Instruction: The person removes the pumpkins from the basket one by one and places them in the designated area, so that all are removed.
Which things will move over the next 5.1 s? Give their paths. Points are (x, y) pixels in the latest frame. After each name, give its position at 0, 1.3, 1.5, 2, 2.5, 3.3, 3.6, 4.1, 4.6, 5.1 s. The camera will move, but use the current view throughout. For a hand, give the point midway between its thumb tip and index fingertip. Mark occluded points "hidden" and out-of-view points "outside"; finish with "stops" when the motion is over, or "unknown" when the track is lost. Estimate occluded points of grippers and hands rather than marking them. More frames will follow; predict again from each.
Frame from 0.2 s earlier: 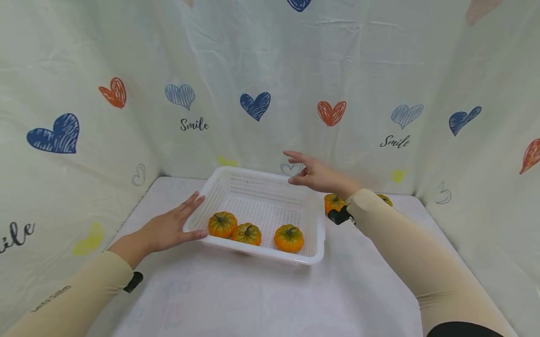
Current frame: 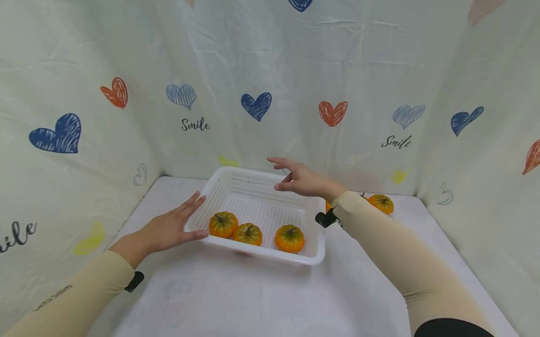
small orange pumpkin: (247, 235) (247, 234) (247, 235) (248, 235) (249, 229) (278, 191) (301, 184) (336, 186) (350, 207) (342, 228)
right hand: (268, 174) (241, 237) (241, 237) (242, 238) (243, 231) (273, 192) (297, 181) (334, 184) (349, 205) (340, 226)

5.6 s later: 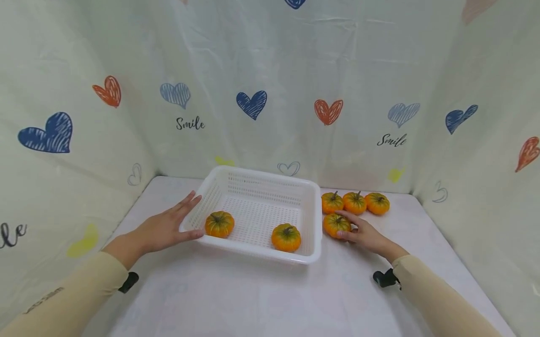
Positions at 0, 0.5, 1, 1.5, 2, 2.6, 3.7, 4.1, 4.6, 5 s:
right hand: (335, 224) (335, 223) (335, 223) (335, 223) (335, 223) (336, 223) (352, 194) (295, 167) (233, 188) (216, 213)

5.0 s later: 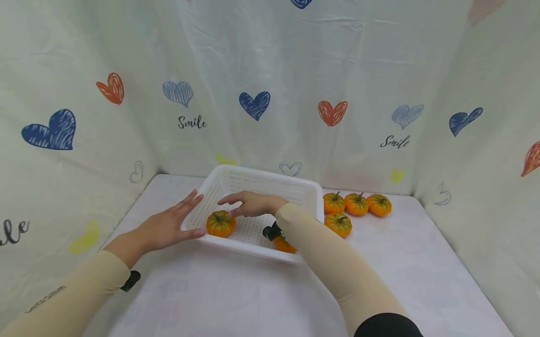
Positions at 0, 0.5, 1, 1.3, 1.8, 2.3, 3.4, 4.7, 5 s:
small orange pumpkin: (221, 224) (220, 226) (219, 226) (219, 226) (220, 226) (223, 223) (252, 201) (288, 191) (297, 188)
right hand: (218, 212) (213, 223) (212, 226) (212, 227) (212, 227) (214, 223) (244, 200) (285, 188) (295, 185)

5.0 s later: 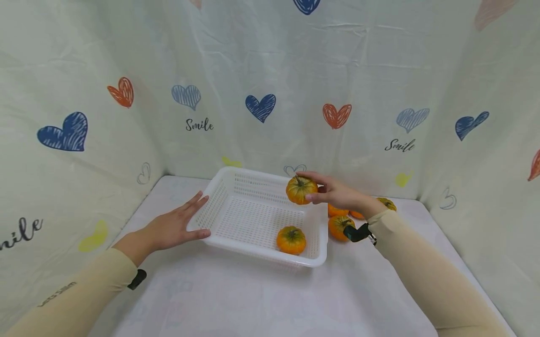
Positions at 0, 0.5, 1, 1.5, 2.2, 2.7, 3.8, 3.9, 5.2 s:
small orange pumpkin: (301, 190) (326, 191) (344, 201) (362, 205) (375, 218) (373, 226) stops
right hand: (299, 187) (325, 189) (343, 198) (361, 203) (375, 216) (372, 223) (371, 226) (372, 226) (381, 198)

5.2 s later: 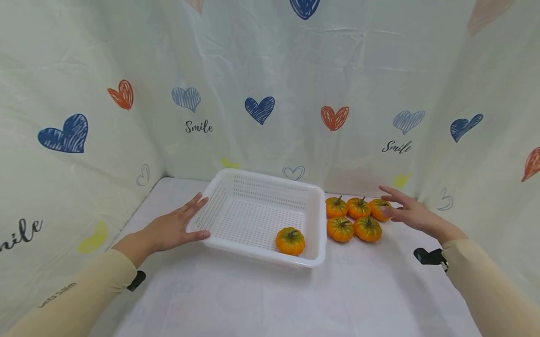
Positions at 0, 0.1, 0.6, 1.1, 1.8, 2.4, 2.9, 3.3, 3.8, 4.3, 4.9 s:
small orange pumpkin: (290, 242) (290, 242) (290, 242) (290, 242) (279, 245) (258, 239) (251, 234) stops
right hand: (379, 199) (369, 190) (290, 183) (270, 214) (259, 230) (251, 236) (247, 232) (246, 234) (244, 233) (242, 230) (243, 228)

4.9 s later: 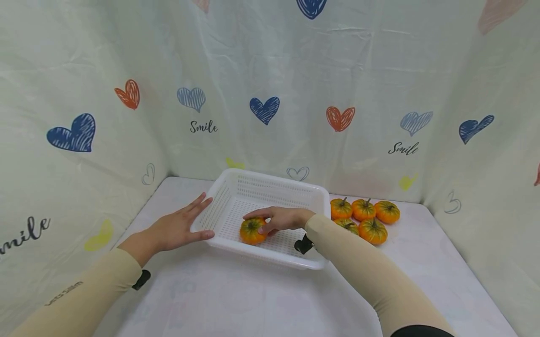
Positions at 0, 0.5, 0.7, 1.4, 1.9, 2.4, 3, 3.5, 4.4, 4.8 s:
small orange pumpkin: (254, 231) (256, 222) (257, 219) (267, 203) (285, 194) (310, 188) (331, 190) (348, 192) (378, 208) (386, 213)
right hand: (247, 228) (249, 220) (251, 216) (263, 201) (282, 190) (309, 184) (332, 186) (351, 189) (381, 203) (390, 208)

